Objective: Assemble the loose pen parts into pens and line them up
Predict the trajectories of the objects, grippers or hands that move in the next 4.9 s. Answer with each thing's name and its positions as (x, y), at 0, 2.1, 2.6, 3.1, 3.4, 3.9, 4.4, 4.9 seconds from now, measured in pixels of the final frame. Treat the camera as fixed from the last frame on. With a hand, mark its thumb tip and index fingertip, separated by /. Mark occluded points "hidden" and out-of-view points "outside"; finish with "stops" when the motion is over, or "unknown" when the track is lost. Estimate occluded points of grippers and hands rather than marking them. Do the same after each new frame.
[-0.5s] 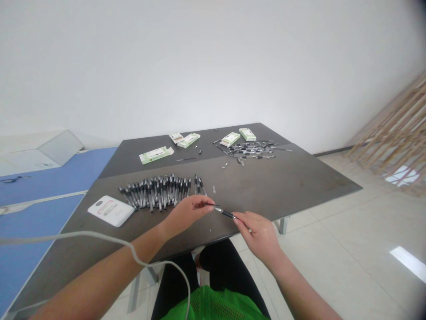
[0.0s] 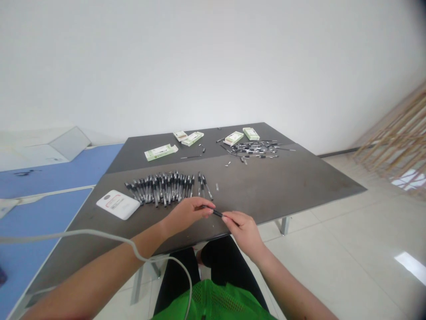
black gel pen: (222, 215) (211, 193) (211, 193) (211, 193) (211, 193) (211, 193) hidden hidden
clear pen cap with black clip: (208, 209) (209, 182) (209, 182) (209, 182) (209, 182) (209, 182) hidden hidden
clear pen barrel with black grip: hidden hidden (272, 157) (277, 162) (288, 162) (270, 167) (227, 218) (231, 218)
thin black ink refill: (191, 156) (191, 156) (191, 156) (191, 154) (191, 146) (193, 161) (210, 180) (212, 180)
left hand: (211, 212)/(215, 210) (189, 185)/(191, 184) (185, 157)/(186, 157) (186, 156)/(186, 158) (189, 151)/(187, 153) (200, 169)/(199, 174) (219, 189)/(217, 193) (220, 190)/(219, 194)
right hand: (224, 218)/(218, 218) (250, 151)/(252, 147) (266, 160)/(266, 160) (275, 162)/(275, 164) (286, 158)/(285, 159) (264, 167)/(266, 169) (231, 229)/(229, 231) (236, 228)/(235, 232)

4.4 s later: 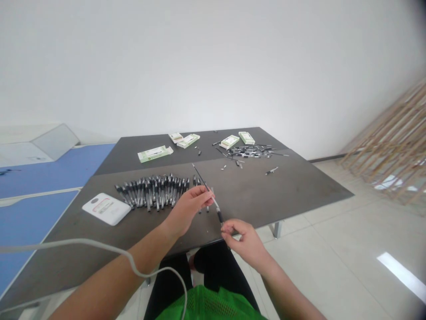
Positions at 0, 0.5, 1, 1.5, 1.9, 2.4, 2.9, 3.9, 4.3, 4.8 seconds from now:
clear pen barrel with black grip: (222, 223) (226, 224) (226, 224) (230, 225) (253, 219) (295, 190) (294, 189) (292, 189) (242, 210) (224, 224)
thin black ink refill: (206, 185) (209, 186) (211, 186) (217, 189) hidden hidden hidden hidden hidden hidden
silver cone pen tip: hidden hidden hidden hidden hidden hidden (276, 169) (267, 166) (230, 185) (214, 206)
clear pen barrel with black grip: (272, 171) (272, 171) (272, 171) (272, 171) (272, 171) (272, 169) (255, 162) stops
left hand: (215, 194)/(213, 198) (215, 195)/(215, 200) (218, 197)/(216, 201) (222, 200)/(220, 203) (244, 200)/(245, 195) (265, 172)/(262, 169) (251, 167)/(247, 167) (266, 167)/(267, 166) (228, 187)/(229, 186) (212, 202)/(213, 201)
right hand: (226, 235)/(224, 237) (231, 234)/(230, 239) (231, 234)/(230, 239) (233, 234)/(232, 236) (252, 224)/(253, 228) (292, 195)/(289, 195) (292, 193)/(288, 193) (289, 192)/(287, 193) (244, 217)/(244, 221) (227, 232)/(226, 236)

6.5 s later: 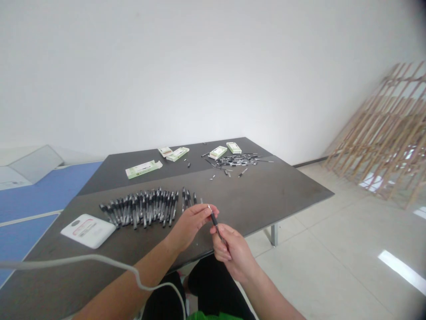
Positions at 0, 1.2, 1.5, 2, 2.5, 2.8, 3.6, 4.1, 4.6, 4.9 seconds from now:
clear pen barrel with black grip: (218, 229) (233, 198) (230, 199) (214, 221) (204, 230) (203, 223) (196, 210) stops
silver cone pen tip: (210, 209) (229, 190) (224, 191) (201, 218) (192, 224) (195, 215) hidden hidden hidden hidden
clear pen cap with black clip: (189, 164) (191, 164) (200, 180) (192, 218) (189, 224) (193, 213) (196, 198) stops
clear pen barrel with black grip: (243, 172) (243, 172) (243, 172) (243, 172) (243, 172) (243, 172) (243, 172) (243, 172) (244, 176) (222, 191)
left hand: (212, 210)/(216, 210) (194, 165)/(192, 164) (199, 182)/(198, 181) (188, 221)/(188, 217) (189, 227)/(190, 223) (179, 220)/(184, 214) (174, 214)/(179, 212) (165, 199)/(168, 197) (166, 201)/(168, 199) (183, 206)/(185, 201)
right hand: (219, 226)/(214, 233) (233, 203)/(230, 205) (232, 204)/(228, 203) (220, 225)/(213, 220) (209, 233)/(200, 230) (208, 225)/(203, 227) (200, 217)/(199, 209) (248, 178)/(246, 179) (234, 173)/(236, 172) (217, 189)/(215, 190)

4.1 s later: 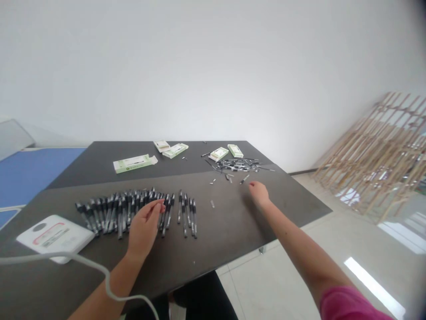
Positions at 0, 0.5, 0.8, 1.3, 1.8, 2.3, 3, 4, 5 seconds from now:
clear pen barrel with black grip: (245, 179) (246, 183) (226, 200) (200, 223) (172, 206) (181, 210) (188, 236) (189, 240) (193, 218)
thin black ink refill: hidden hidden hidden hidden hidden hidden (213, 189) (207, 200) hidden
left hand: (161, 205)/(163, 202) (161, 207)/(163, 204) (181, 215)/(183, 209) (187, 220)/(187, 213) (160, 203)/(161, 202) (170, 206)/(172, 206) (191, 224)/(191, 225) (196, 231)/(194, 232) (195, 212)/(197, 213)
right hand: (250, 186)/(248, 187) (236, 180)/(238, 178) (222, 198)/(219, 199) (192, 224)/(191, 219) (221, 184)/(218, 184) (224, 172)/(226, 170) (211, 189)/(212, 194) (205, 200)/(205, 203) (192, 227)/(189, 213)

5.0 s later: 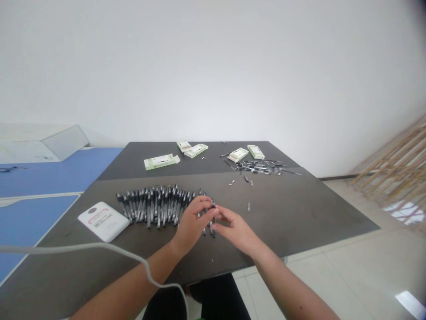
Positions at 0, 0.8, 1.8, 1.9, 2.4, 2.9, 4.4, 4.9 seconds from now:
clear pen barrel with black grip: (213, 216) (246, 222) (247, 219) (246, 219) (247, 222) (247, 221) (222, 256) (221, 280)
silver cone pen tip: (203, 158) (202, 158) hidden hidden hidden hidden (209, 238) (211, 245)
left hand: (215, 211)/(217, 212) (204, 159)/(202, 156) (199, 159)/(197, 155) (201, 158)/(199, 155) (206, 160)/(204, 157) unknown
right hand: (211, 225)/(209, 211) (240, 226)/(237, 226) (242, 221)/(237, 224) (242, 221)/(237, 224) (241, 226)/(237, 226) (241, 224)/(237, 226) (222, 258)/(214, 249) (218, 265)/(207, 269)

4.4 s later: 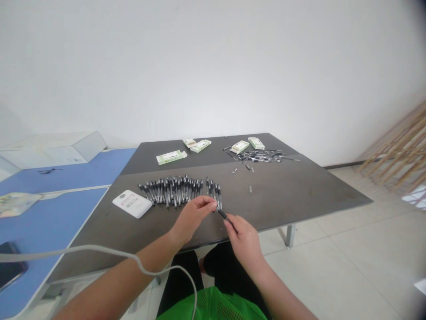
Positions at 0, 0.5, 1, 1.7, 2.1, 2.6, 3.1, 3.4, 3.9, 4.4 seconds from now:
clear pen barrel with black grip: (228, 221) (227, 232) (223, 222) (242, 220) (279, 198) (277, 201) (275, 199) (264, 205) (245, 215) (240, 217)
silver cone pen tip: (216, 204) (218, 208) (217, 210) (239, 199) (278, 187) (275, 191) (273, 189) (258, 193) (235, 203) (231, 207)
clear pen cap with black clip: (248, 167) (248, 167) (248, 167) (248, 167) (248, 167) (248, 166) (248, 158) (244, 178) (235, 198) (231, 204)
left hand: (218, 205)/(217, 206) (220, 207)/(223, 211) (220, 208)/(223, 213) (230, 197)/(232, 195) (229, 162)/(228, 161) (244, 166)/(247, 166) (250, 163)/(250, 161) (240, 176)/(240, 176) (232, 195)/(227, 196) (234, 205)/(229, 205)
right hand: (228, 222)/(222, 218) (225, 222)/(217, 227) (223, 223)/(220, 224) (242, 214)/(234, 216) (279, 198)/(273, 197) (276, 202)/(271, 201) (276, 201)/(271, 199) (264, 207)/(258, 203) (246, 219)/(238, 211) (241, 219)/(232, 213)

